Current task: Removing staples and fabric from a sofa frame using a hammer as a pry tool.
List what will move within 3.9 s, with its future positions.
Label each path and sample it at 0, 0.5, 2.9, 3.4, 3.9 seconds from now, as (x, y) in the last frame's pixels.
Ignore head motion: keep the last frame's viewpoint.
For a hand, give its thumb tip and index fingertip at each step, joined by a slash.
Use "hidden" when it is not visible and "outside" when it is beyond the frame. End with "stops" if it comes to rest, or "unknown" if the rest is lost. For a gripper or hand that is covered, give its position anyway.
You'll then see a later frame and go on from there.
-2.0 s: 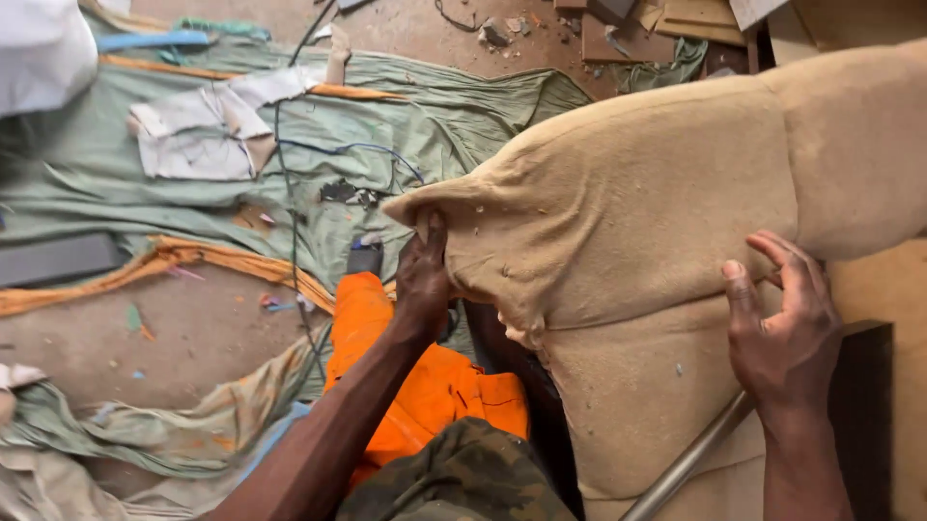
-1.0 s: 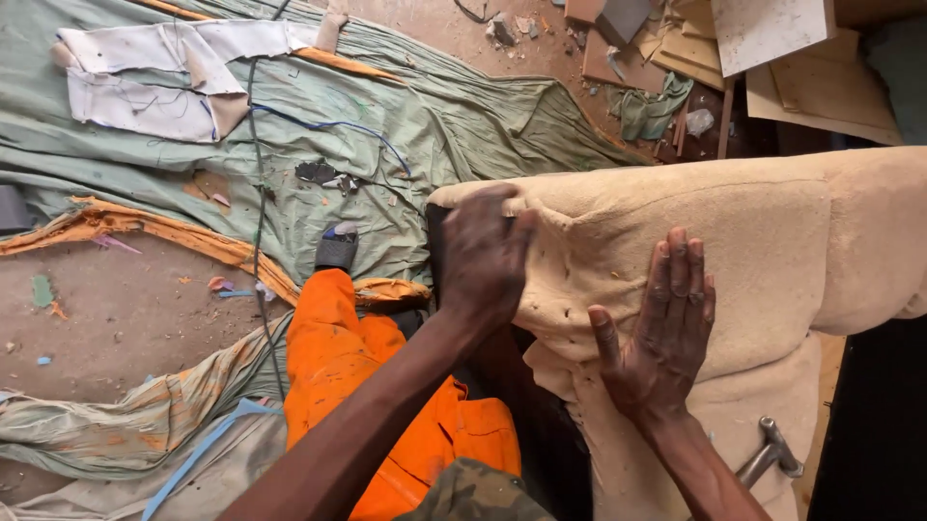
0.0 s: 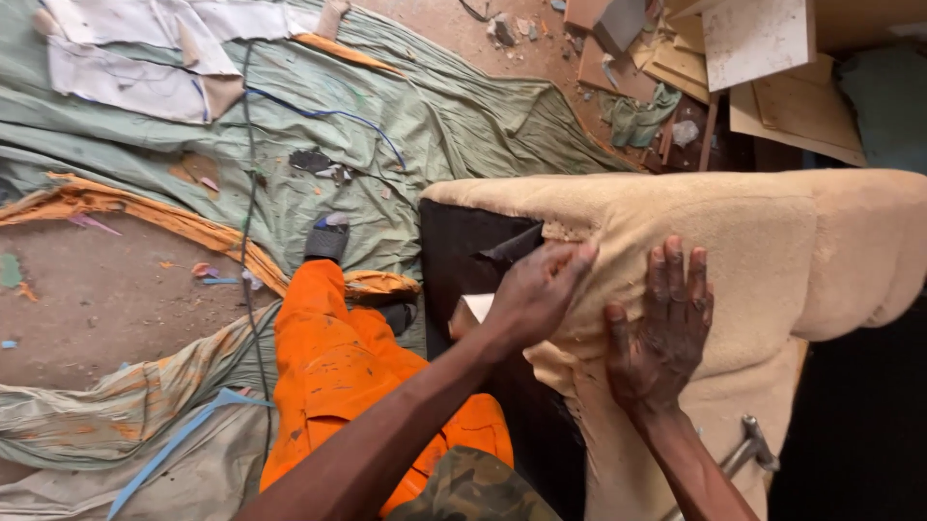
metal hammer: (736, 459) (736, 459) hidden hidden (812, 347)
beige upholstery fabric: (616, 275) (628, 272) (664, 303) (659, 306) (644, 299)
left hand: (595, 252)/(597, 268) (621, 215)/(605, 216) (610, 248)/(606, 257) (605, 240)/(608, 256) (604, 256)/(603, 248)

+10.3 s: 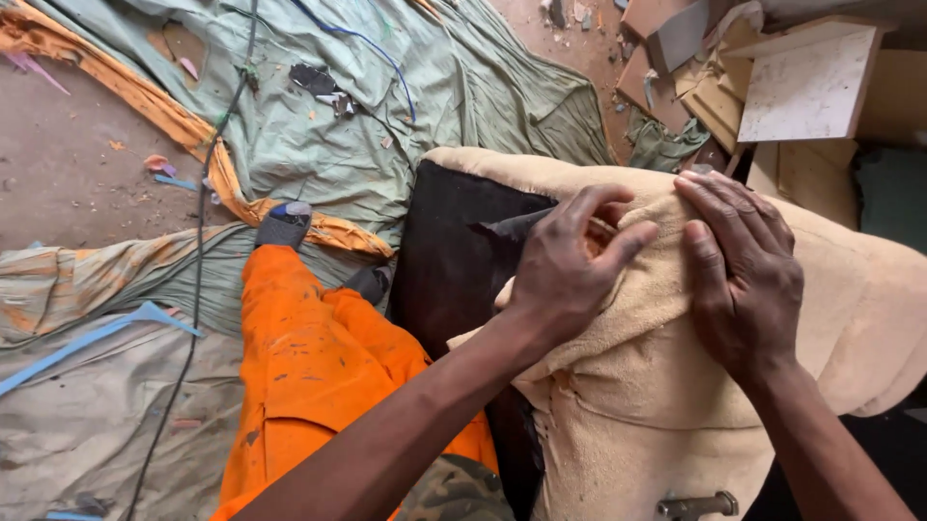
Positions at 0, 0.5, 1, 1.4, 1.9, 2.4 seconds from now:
beige upholstery fabric: (637, 304) (645, 317) (665, 326) (653, 335) (656, 345) (642, 331)
left hand: (645, 231)/(635, 219) (638, 233)/(633, 236) (645, 233)/(631, 242) (640, 242)/(626, 248) (642, 259)/(630, 269) (663, 220)/(640, 222)
right hand: (697, 227)/(681, 183) (670, 233)/(662, 201) (653, 221)/(659, 210) (662, 240)/(649, 233) (662, 257)/(644, 211) (682, 245)/(700, 196)

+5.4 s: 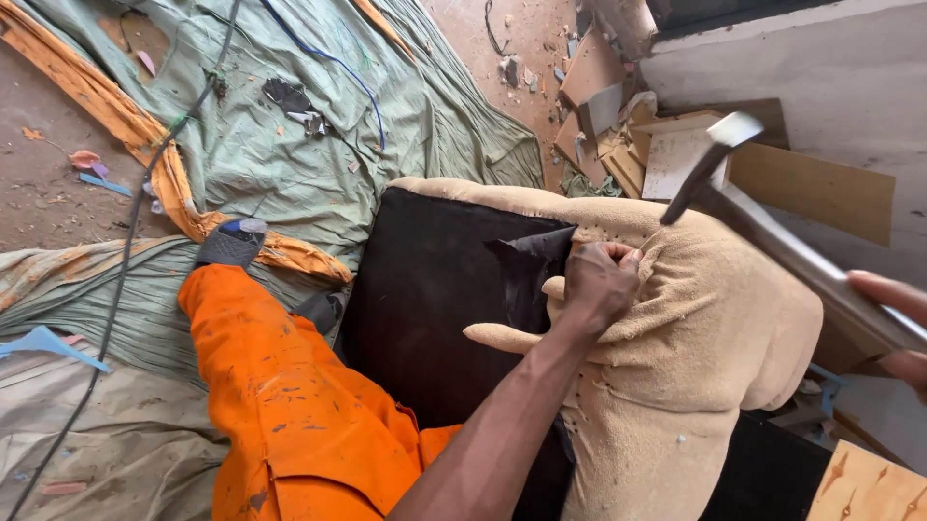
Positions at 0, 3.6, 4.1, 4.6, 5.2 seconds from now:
metal hammer: (775, 239) (696, 243) (664, 402) (640, 518) (640, 518)
beige upholstery fabric: (666, 311) (646, 299) (701, 304) (703, 317) (715, 322)
left hand: (639, 260)/(640, 263) (636, 252)/(620, 282) (691, 228)/(682, 241) (661, 302)/(640, 303) (716, 254)/(687, 261)
right hand: (873, 345)/(850, 278) (815, 324)/(776, 273) unknown

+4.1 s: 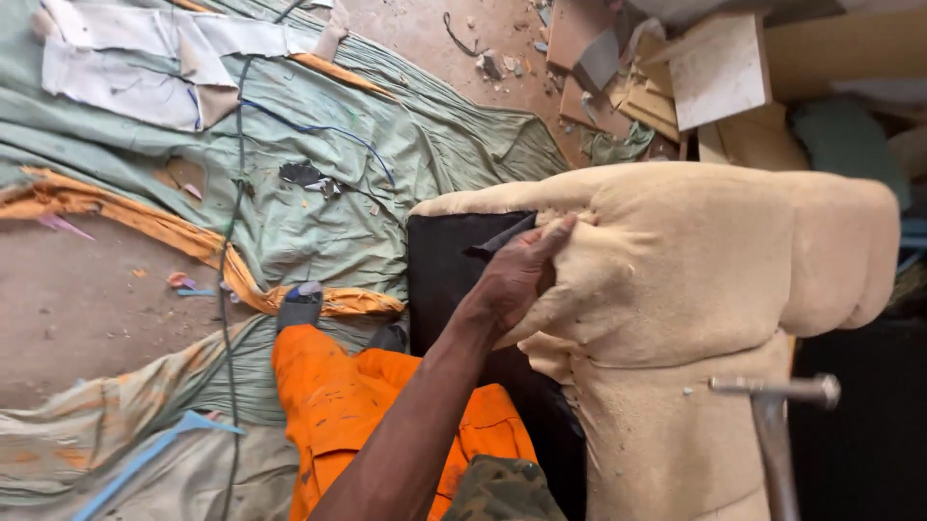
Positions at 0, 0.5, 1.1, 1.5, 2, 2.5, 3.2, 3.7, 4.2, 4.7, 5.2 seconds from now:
metal hammer: (659, 361) (685, 483) stops
beige upholstery fabric: (616, 282) (650, 285) (661, 287) (638, 270) (612, 279) (598, 272) (626, 266) (624, 262) (609, 280) (600, 260) (596, 269)
left hand: (580, 217)/(585, 228) (594, 286)/(580, 290) (616, 231)/(620, 236) (589, 209)/(607, 227) (553, 230)/(554, 244) (541, 223)/(572, 221) (558, 206)/(557, 219) (559, 194)/(559, 240) (547, 205)/(548, 247) (540, 195)/(530, 237) (544, 192)/(536, 236)

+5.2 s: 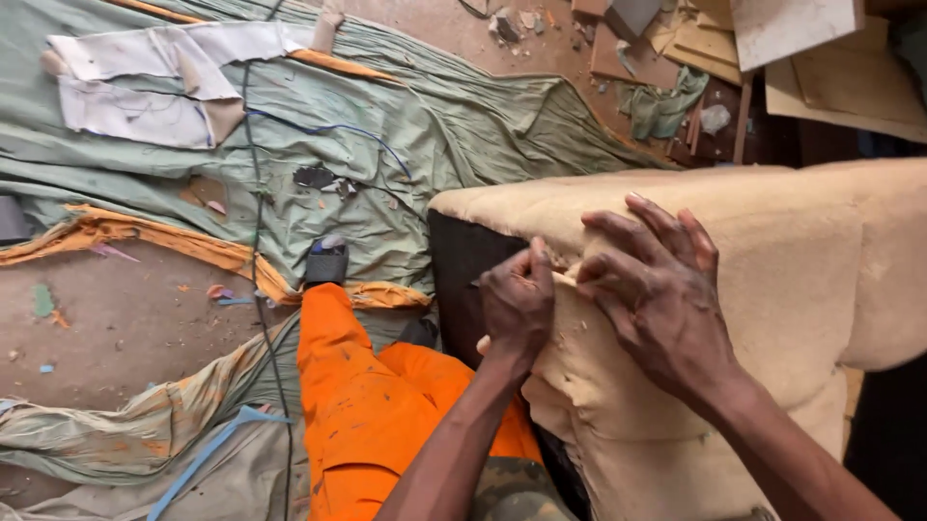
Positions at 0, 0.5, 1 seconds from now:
beige upholstery fabric: (601, 333) (634, 298) (653, 301)
left hand: (539, 241)/(531, 293) (540, 233)/(536, 282) (564, 244)/(569, 266)
right hand: (581, 286)/(579, 282) (565, 332)/(616, 263) (575, 331)/(589, 267)

